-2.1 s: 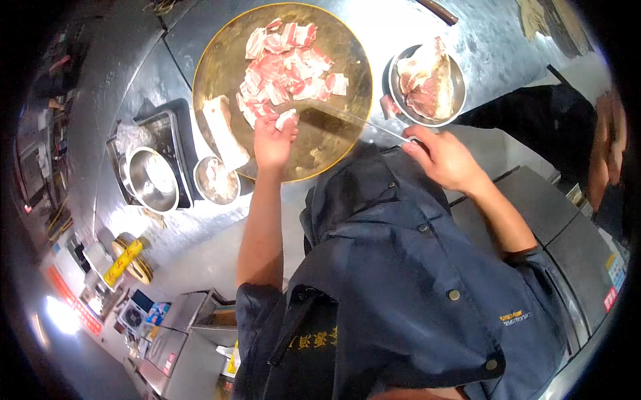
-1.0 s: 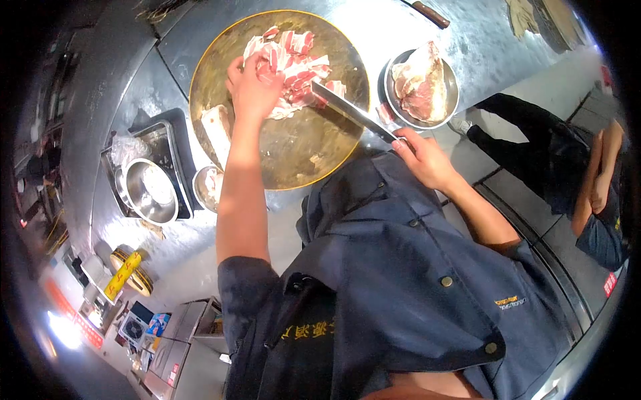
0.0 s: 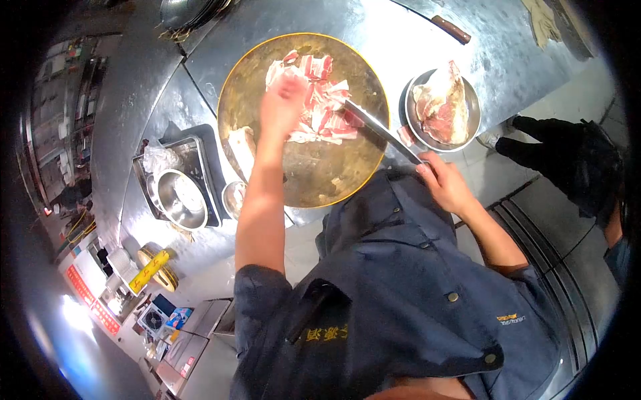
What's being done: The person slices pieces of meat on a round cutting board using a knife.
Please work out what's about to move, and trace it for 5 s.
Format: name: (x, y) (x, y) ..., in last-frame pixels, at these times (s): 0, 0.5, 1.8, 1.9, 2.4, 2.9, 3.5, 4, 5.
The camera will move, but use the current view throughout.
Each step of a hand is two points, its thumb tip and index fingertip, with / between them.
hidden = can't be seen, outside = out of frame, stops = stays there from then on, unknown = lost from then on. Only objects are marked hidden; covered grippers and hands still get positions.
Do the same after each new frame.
long steel kitchen knife: (385, 132) (336, 161) (369, 135) (369, 136) (373, 139) (365, 150) (336, 132) (332, 102) (292, 160)
long slab of pork belly: (242, 152) (242, 152) (242, 152) (242, 152) (242, 152) (242, 152) (242, 152) (242, 152) (254, 189)
pile of pork slices: (317, 98) (305, 99) (307, 95) (306, 97) (306, 97) (309, 90) (312, 90) (301, 99) (301, 95)
left hand: (308, 87)/(297, 82) (255, 86)/(253, 62) (299, 132)/(290, 130) (292, 137)/(288, 131) (320, 145)/(316, 128) (286, 126)/(282, 120) (302, 133)/(279, 118) (271, 149)/(263, 135) (260, 188)/(248, 181)
right hand: (418, 169)/(420, 161) (374, 175)/(382, 164) (403, 165)/(409, 157) (403, 163)/(410, 155) (406, 167)/(413, 161) (401, 172)/(405, 171) (376, 156)/(384, 153) (374, 136)/(382, 131) (326, 168)/(338, 160)

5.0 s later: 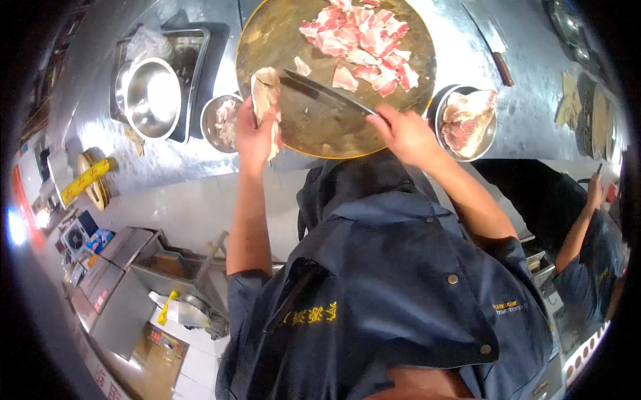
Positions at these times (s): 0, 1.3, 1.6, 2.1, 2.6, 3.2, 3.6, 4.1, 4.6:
long steel kitchen knife: (333, 95) (321, 75) (308, 70) (323, 75) (306, 68) (281, 58) (295, 66) stops
left hand: (272, 110)/(258, 98) (303, 90)/(301, 77) (303, 88)/(300, 78) (304, 89)/(301, 78) (306, 89)/(305, 75) (305, 84)/(303, 75) (303, 85)/(301, 77) stops
right hand: (370, 119)/(379, 118) (365, 112)/(373, 103) (354, 105)/(364, 95) (366, 106)/(377, 99) (350, 97)/(355, 87) (319, 81)/(327, 75) (338, 92)/(345, 83) stops

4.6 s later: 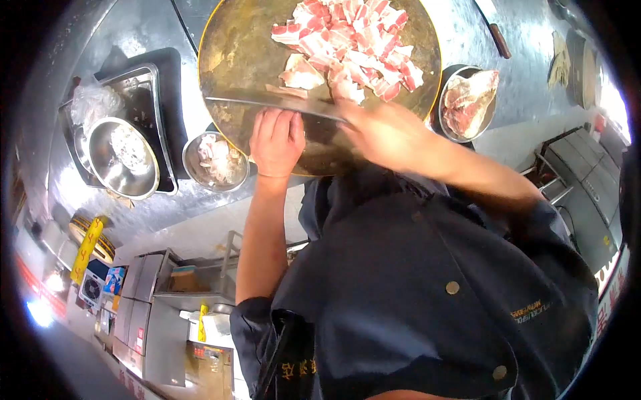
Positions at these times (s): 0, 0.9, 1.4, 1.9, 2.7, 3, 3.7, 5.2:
long steel kitchen knife: (282, 103) (270, 97) (359, 115) (290, 105) (288, 115) (305, 122) (258, 109) (280, 121)
left hand: (295, 116)/(293, 111) (298, 112)/(290, 106) (267, 114)/(258, 109) (292, 125)/(291, 116) (292, 124)/(288, 116) (290, 123)/(286, 116) (291, 126)/(287, 121) (288, 128)/(288, 124)
right hand: (349, 130)/(349, 113) (326, 114)/(328, 99) (404, 153)/(412, 142) (348, 126)/(354, 115) (349, 139)/(354, 127) (372, 152)/(376, 136) (318, 126)/(321, 114) (349, 145)/(335, 118)

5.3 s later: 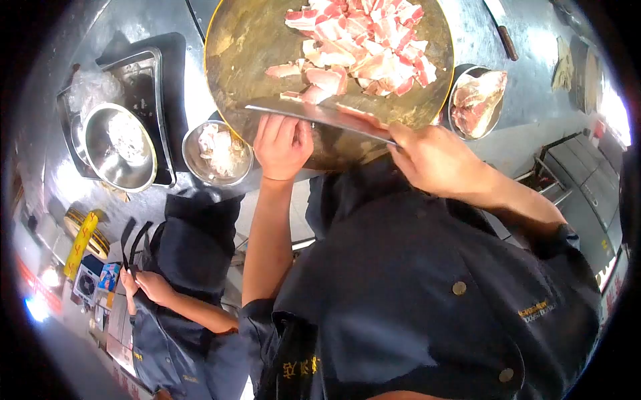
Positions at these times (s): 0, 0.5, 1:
right hand: (395, 151)/(380, 121) (399, 153)/(388, 127) (391, 156)/(391, 141)

